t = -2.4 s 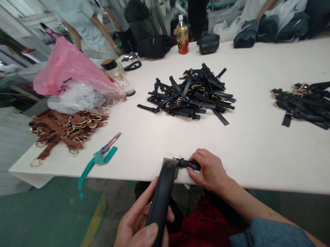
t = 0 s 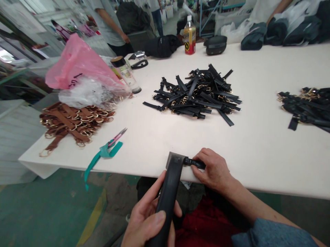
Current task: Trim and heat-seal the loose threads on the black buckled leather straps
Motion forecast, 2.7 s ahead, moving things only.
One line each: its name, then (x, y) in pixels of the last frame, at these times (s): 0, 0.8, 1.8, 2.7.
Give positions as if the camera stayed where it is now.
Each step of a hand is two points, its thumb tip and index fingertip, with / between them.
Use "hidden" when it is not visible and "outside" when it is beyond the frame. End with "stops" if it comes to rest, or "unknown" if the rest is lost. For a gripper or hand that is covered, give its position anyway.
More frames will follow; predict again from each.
black electric thread trimmer: (169, 193) (162, 195) (185, 192) (178, 190)
left hand: (165, 207)/(166, 171) (161, 192)/(165, 163) (186, 198)/(181, 166) (178, 189)/(177, 160)

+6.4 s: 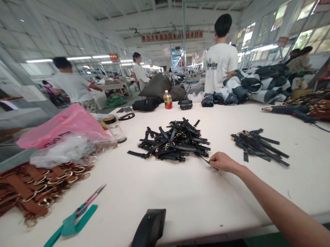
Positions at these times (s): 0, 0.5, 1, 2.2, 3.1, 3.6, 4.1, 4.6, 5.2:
black electric thread trimmer: hidden hidden outside outside outside outside outside outside (166, 244)
black buckled leather strap: (205, 160) (200, 203) (201, 204) (193, 206) (195, 209) stops
right hand: (213, 165)/(212, 168) (219, 199)/(215, 202) (193, 211)/(190, 203) (186, 212)/(186, 210) (184, 205)/(186, 208) (182, 202)/(183, 204) (181, 200)/(182, 204) (191, 216)/(189, 213) (190, 216)/(189, 214)

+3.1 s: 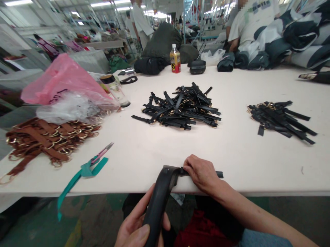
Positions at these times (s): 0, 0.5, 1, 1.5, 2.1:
black electric thread trimmer: (158, 204) (159, 204) (160, 204) (161, 204) (166, 196)
right hand: (186, 167)/(187, 169) (184, 164)/(185, 166) (183, 162)/(184, 166) (191, 176)/(190, 173) (190, 176)/(190, 174)

